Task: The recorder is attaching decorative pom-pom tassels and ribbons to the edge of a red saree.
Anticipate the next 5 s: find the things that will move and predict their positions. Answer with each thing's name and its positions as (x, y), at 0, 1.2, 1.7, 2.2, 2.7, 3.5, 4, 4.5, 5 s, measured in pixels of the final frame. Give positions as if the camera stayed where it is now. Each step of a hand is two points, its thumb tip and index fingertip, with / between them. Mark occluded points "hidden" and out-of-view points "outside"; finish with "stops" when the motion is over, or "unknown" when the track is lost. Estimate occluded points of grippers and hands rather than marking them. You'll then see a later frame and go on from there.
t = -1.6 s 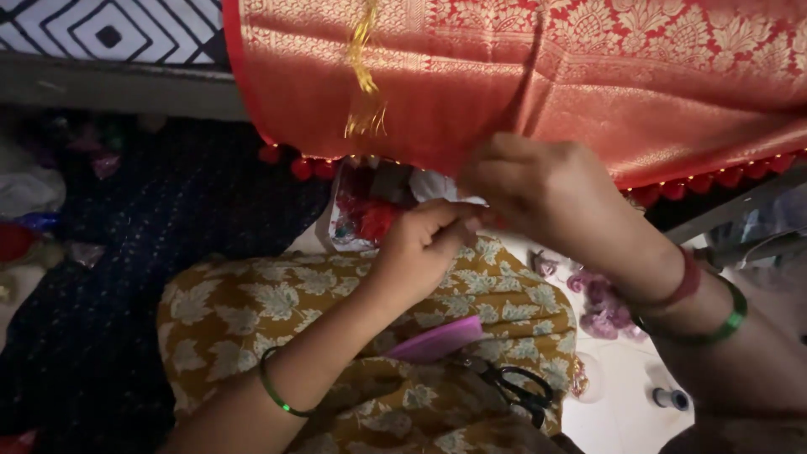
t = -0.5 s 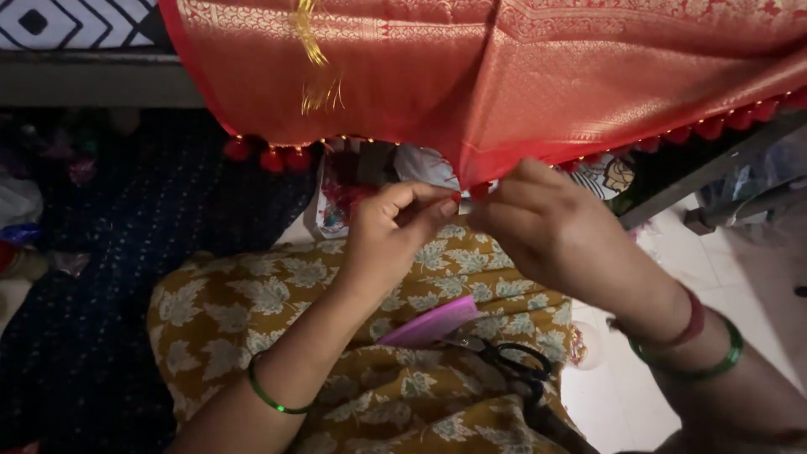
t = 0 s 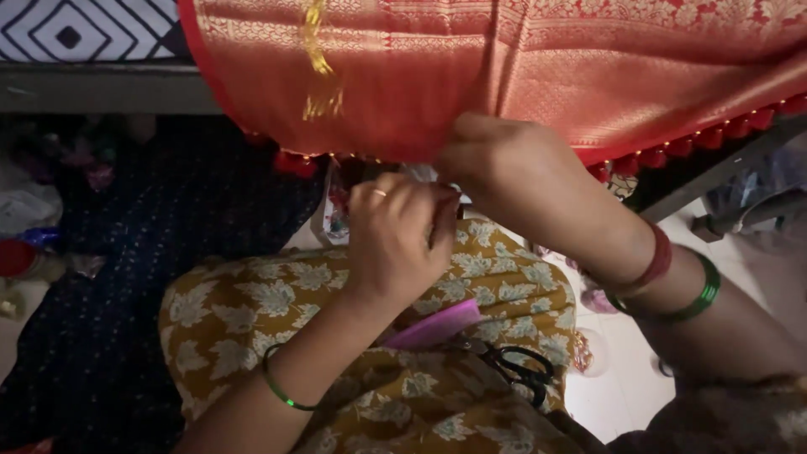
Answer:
red tassel with gold bead: hidden (439, 209) (465, 202) (467, 202) (470, 202) (476, 206) (478, 196) hidden hidden
left hand: (444, 207)/(441, 199) (453, 213)/(450, 207) (458, 212)/(458, 203) (445, 207)/(448, 198) (472, 211)/(466, 204) (466, 198)/(458, 196) (477, 216)/(480, 208) (468, 212)/(468, 207) (469, 213)/(470, 212)
right hand: (465, 184)/(455, 174) (472, 196)/(463, 181) (514, 228)/(487, 215) (463, 191)/(453, 180) (490, 202)/(484, 200) (488, 200)/(485, 198) (498, 225)/(499, 211) (490, 208)/(483, 191) (490, 215)/(486, 198)

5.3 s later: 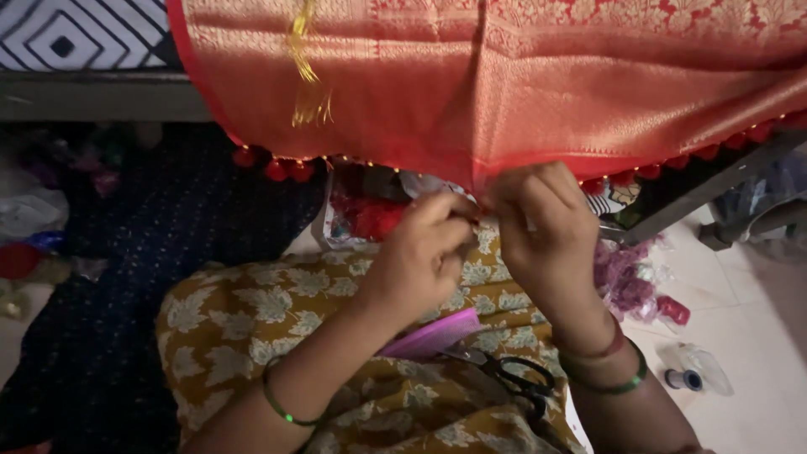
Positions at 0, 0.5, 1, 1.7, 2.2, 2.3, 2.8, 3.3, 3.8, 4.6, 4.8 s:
black-handled scissors: (499, 370) (499, 370) (499, 370) (499, 370) (499, 370) (499, 370) (499, 370) (499, 370) (499, 370) (537, 393) (556, 353)
red tassel with gold bead: hidden hidden (468, 219) (477, 198) hidden hidden hidden (481, 221) (463, 211) (466, 189) (461, 189)
left hand: (459, 243)/(462, 241) (469, 232)/(472, 211) (457, 206)/(449, 205) (477, 224)/(476, 214) (470, 208)/(468, 207) (468, 208)/(463, 206) (482, 221)/(477, 215) (465, 208)/(471, 204) (458, 241)/(457, 238) (455, 194)/(445, 196) (443, 199)/(433, 204)
right hand: (499, 199)/(495, 196) (484, 227)/(479, 222) (498, 225)/(483, 213) (492, 234)/(492, 221) (488, 208)/(495, 179) (485, 208)/(483, 191) (498, 233)/(496, 213) (518, 216)/(528, 218) (469, 264)/(470, 260) (557, 450)/(557, 425) (563, 422)/(572, 399)

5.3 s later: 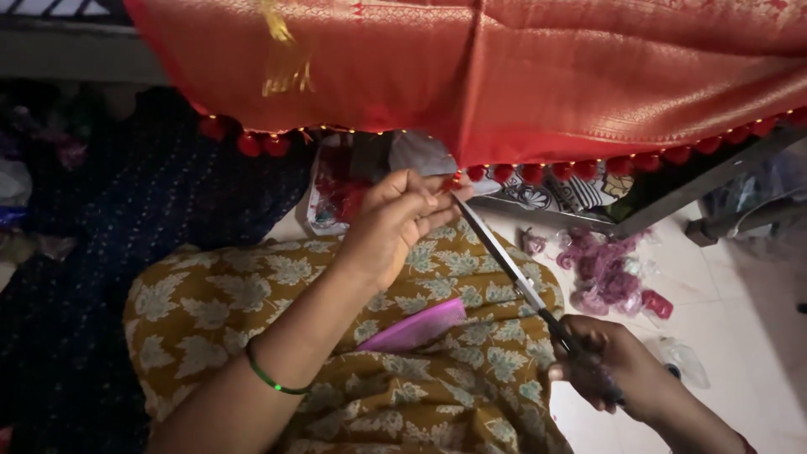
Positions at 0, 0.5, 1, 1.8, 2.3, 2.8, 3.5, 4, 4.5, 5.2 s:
black-handled scissors: (545, 313) (579, 309) (585, 291) (572, 251) (566, 251) (560, 267) (473, 327) (473, 327) (473, 327) (514, 360)
red tassel with gold bead: (451, 185) (454, 168) (458, 180) (440, 178) (443, 183) (443, 183) (443, 183) (443, 183) (443, 172) (448, 186)
left hand: (431, 196)/(420, 202) (454, 175)/(456, 170) (438, 181)/(447, 194) (419, 210)/(421, 205) (420, 221)/(421, 217) (405, 232)/(404, 230) (434, 317)/(433, 314) (424, 203)/(412, 169) (446, 178)/(452, 184) (455, 171)/(461, 175)
right hand: (550, 371)/(564, 361) (576, 368)/(601, 366) (592, 351)/(631, 326) (628, 307)/(655, 276) (624, 312)/(649, 273) (614, 322)/(622, 294) (469, 324)/(460, 297) (597, 355)/(598, 356) (562, 315)/(563, 308) (542, 400)/(536, 372)

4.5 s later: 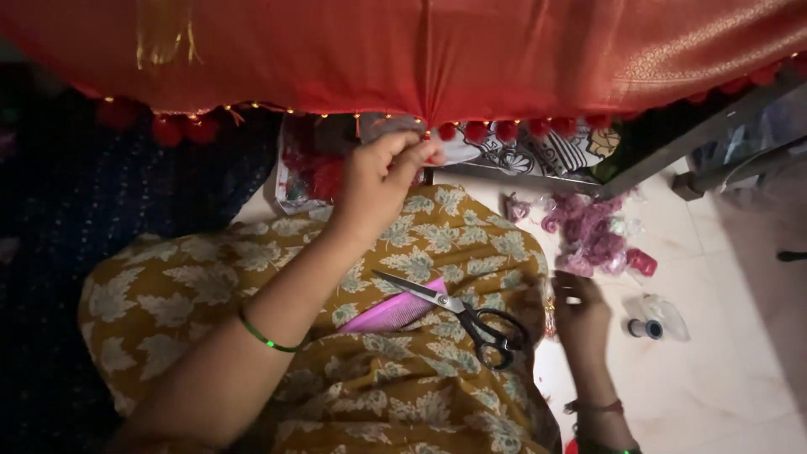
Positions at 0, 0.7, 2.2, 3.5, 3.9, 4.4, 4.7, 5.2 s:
black-handled scissors: (459, 309) (508, 335) (515, 214) (507, 289) (499, 289) (502, 281) stops
bundle of red silk thread: (571, 448) (571, 448) (571, 448) (571, 448) (571, 448) (571, 448) (571, 448) (591, 435)
red tassel with gold bead: (427, 143) (433, 158) (428, 159) (476, 146) (463, 142) hidden hidden hidden
left hand: (431, 149)/(438, 156) (440, 142)/(447, 146) (426, 178)/(429, 182) (468, 136)/(462, 145) (469, 132)/(466, 130) (444, 176)/(449, 175) (395, 267)/(400, 267) (382, 276)/(390, 276)
right hand: (554, 289)/(555, 282) (535, 373)/(528, 346) (539, 278)/(552, 244) (519, 337)/(522, 304) (553, 318)/(557, 290) (646, 361)/(654, 349) (613, 413)/(618, 409) (584, 453)/outside

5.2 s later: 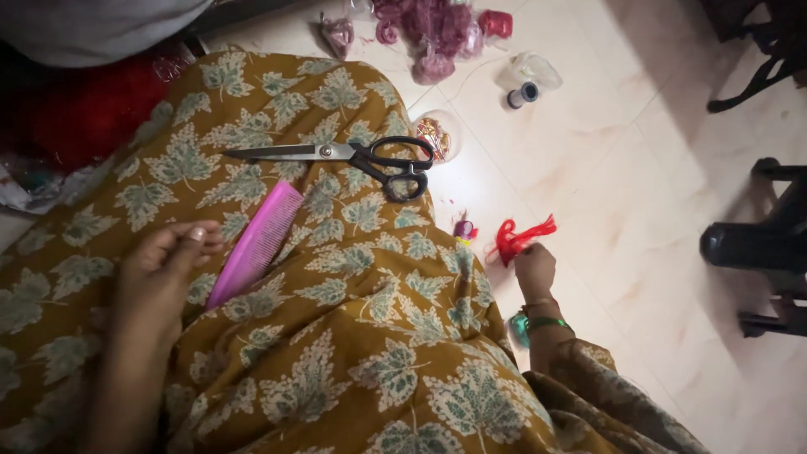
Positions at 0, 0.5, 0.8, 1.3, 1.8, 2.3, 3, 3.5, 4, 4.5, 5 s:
black-handled scissors: (347, 154) (347, 154) (347, 154) (347, 154) (347, 154) (340, 187) (301, 253) stops
pink plastic comb: (256, 243) (256, 243) (256, 243) (256, 243) (256, 243) (256, 243) (239, 267) (497, 105) (372, 100) (346, 99) (351, 80)
bundle of red silk thread: (517, 238) (514, 226) (554, 129) (302, 230) (283, 182) (163, 211) outside (173, 188) (320, 158) (312, 170) (314, 168)
left hand: (199, 233)/(213, 227) (196, 231)/(211, 227) (221, 229)/(233, 226) (247, 263)/(241, 229) (206, 246)/(212, 239) (42, 238)/(74, 237) outside (214, 78)/(233, 87) (277, 216)/(282, 217) (268, 224)/(273, 225) (261, 234)/(266, 240)
right hand: (516, 255)/(524, 256) (533, 205)/(538, 211) (533, 136)/(543, 137) (275, 258)/(262, 242) (400, 124)/(396, 109) (364, 223)/(345, 184) (260, 243)/(236, 228) (497, 148)/(502, 149) (402, 151)/(407, 134) (394, 141)/(394, 130) (398, 136)/(401, 129)

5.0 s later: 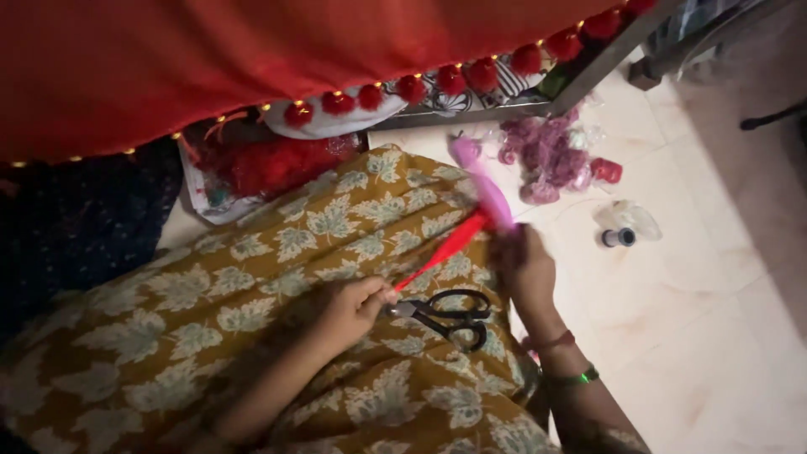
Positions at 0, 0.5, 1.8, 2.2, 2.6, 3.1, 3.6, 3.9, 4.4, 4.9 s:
pink plastic comb: (485, 187) (531, 184) (462, 209) (491, 203) (534, 196) (563, 205) (374, 372) stops
bundle of red silk thread: (444, 250) (439, 253) (426, 248) (423, 245) (425, 248) (412, 246) (305, 287) (232, 281) (275, 294) (317, 297)
left hand: (388, 291)/(388, 297) (367, 295)/(370, 297) (349, 294)/(357, 302) (344, 293)/(351, 299) (344, 291)/(352, 296) (328, 276)/(337, 275) (254, 257)/(288, 263) (141, 300)/(167, 319) (235, 288)/(260, 305) (299, 312)/(302, 278)
right hand: (518, 242)/(522, 237) (532, 237)/(536, 236) (521, 241)/(522, 243) (518, 240)/(520, 242) (534, 246)/(535, 238) (571, 247)/(569, 246) (410, 277)/(399, 248) (337, 284)/(336, 282) (322, 305)/(311, 283) (331, 301)/(337, 296)

